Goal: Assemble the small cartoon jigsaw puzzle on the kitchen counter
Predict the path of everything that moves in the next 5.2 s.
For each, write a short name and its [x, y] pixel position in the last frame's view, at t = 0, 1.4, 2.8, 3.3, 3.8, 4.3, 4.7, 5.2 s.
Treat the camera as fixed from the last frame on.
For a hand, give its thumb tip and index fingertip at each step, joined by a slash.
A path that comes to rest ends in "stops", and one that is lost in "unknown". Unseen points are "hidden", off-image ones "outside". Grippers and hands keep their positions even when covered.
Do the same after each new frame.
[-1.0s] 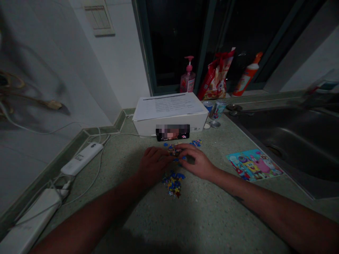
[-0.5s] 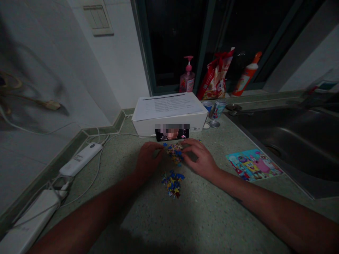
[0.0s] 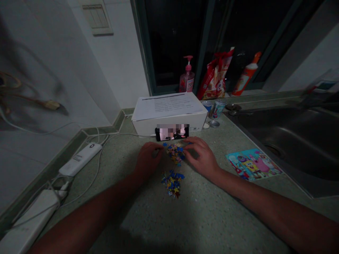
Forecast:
left hand: [160, 150]/[163, 149] [162, 151]/[164, 150] [166, 151]/[165, 153] [170, 156]/[171, 158] [170, 157]/[171, 157] [160, 147]/[161, 149] stops
right hand: [185, 151]/[184, 150] [176, 173]/[174, 173] [179, 157]/[175, 155] [177, 160]/[175, 158] [178, 159]/[176, 158] [184, 152]/[182, 151] stops

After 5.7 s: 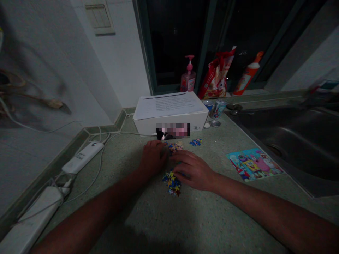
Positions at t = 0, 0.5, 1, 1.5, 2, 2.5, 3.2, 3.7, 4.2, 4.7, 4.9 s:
left hand: [165, 152]/[167, 145] [167, 152]/[167, 143] [167, 152]/[166, 144] [168, 151]/[166, 143] [166, 151]/[166, 147] [164, 152]/[166, 148] [164, 152]/[166, 150] [168, 154]/[170, 152] [169, 155]/[171, 152] [163, 148]/[165, 146] [162, 148]/[165, 146]
right hand: [175, 173]/[173, 172] [172, 186]/[171, 184] [174, 183]/[171, 183] [184, 155]/[178, 154] [183, 156]/[178, 155] [181, 159]/[175, 157] [179, 155]/[174, 151] [178, 155]/[173, 152] [179, 155]/[173, 154] [183, 150]/[180, 149] [184, 149]/[181, 148]

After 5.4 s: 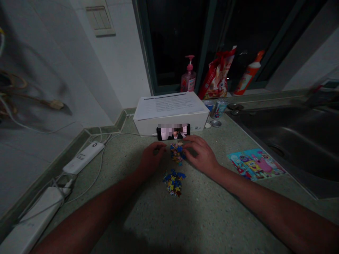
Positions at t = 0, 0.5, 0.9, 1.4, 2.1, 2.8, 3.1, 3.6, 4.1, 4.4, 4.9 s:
solid blue puzzle piece: hidden hidden [172, 173] [170, 191] [170, 195] stops
left hand: [163, 148]/[165, 146] [163, 149]/[165, 147] [164, 150]/[167, 148] [170, 158]/[174, 151] [170, 155]/[175, 153] [171, 154]/[174, 154] [171, 155]/[174, 155] [172, 155]/[174, 154] [172, 155]/[174, 154] [172, 155]/[175, 154] [172, 155]/[174, 151]
right hand: [185, 149]/[182, 148] [184, 150]/[182, 149] [176, 170]/[174, 170] [173, 187]/[170, 188] [177, 168]/[172, 169] [178, 158]/[175, 157] [178, 158]/[175, 157] [179, 156]/[176, 156] [180, 155]/[177, 155] [179, 155]/[177, 154] [179, 154]/[178, 152]

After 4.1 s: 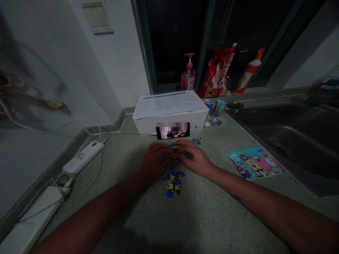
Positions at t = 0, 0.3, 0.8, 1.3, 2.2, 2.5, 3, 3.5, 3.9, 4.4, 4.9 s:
pink and blue puzzle piece: hidden hidden hidden hidden hidden hidden [172, 160] [169, 186] stops
left hand: [172, 154]/[174, 153] [172, 154]/[174, 153] [172, 153]/[173, 150] [171, 153]/[173, 151] [173, 155]/[174, 152] [173, 156]/[173, 152] [162, 147]/[164, 145] [167, 151]/[169, 147] [166, 153]/[173, 148] [166, 153]/[171, 149] [166, 150]/[168, 150]
right hand: [179, 154]/[176, 154] [179, 154]/[177, 152] [178, 152]/[177, 151] [180, 152]/[177, 150] [179, 155]/[175, 150] [179, 155]/[175, 150] [176, 160]/[173, 157] [171, 190]/[168, 183] [178, 165]/[173, 163] [181, 153]/[176, 152] [180, 154]/[175, 153]

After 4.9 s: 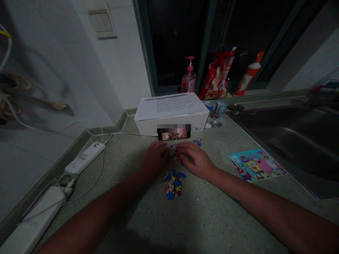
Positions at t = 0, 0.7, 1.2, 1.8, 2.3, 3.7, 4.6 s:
left hand: [167, 151]/[169, 151] [173, 156]/[176, 155] [174, 157]/[175, 156] [173, 157]/[175, 156] [174, 158]/[175, 156] [170, 154]/[171, 153] [169, 153]/[171, 152]
right hand: [181, 155]/[176, 154] [176, 160]/[173, 156] [179, 158]/[175, 157] [180, 156]/[176, 156] [180, 156]/[178, 156] [183, 152]/[180, 149] [180, 155]/[177, 152]

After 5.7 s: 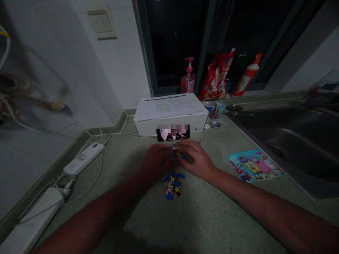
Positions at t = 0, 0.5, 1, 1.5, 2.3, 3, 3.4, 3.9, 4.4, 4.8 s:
multicolored puzzle piece: hidden [200, 138] [199, 140] [185, 148] [179, 150] [178, 150] [177, 150] [176, 150] hidden hidden
left hand: [171, 157]/[173, 155] [164, 152]/[167, 149] [164, 152]/[167, 150] [169, 156]/[172, 154] [173, 161]/[178, 154] [172, 159]/[175, 155] [171, 159]/[174, 154] [171, 156]/[172, 155] [172, 154]/[172, 155] [168, 150]/[169, 151]
right hand: [180, 157]/[175, 151] [199, 138]/[199, 137] [199, 141]/[199, 141] [188, 150]/[185, 148] [182, 158]/[177, 155] [182, 158]/[176, 155] [182, 158]/[176, 154] [179, 158]/[175, 155] [177, 159]/[173, 156] [180, 155]/[176, 151]

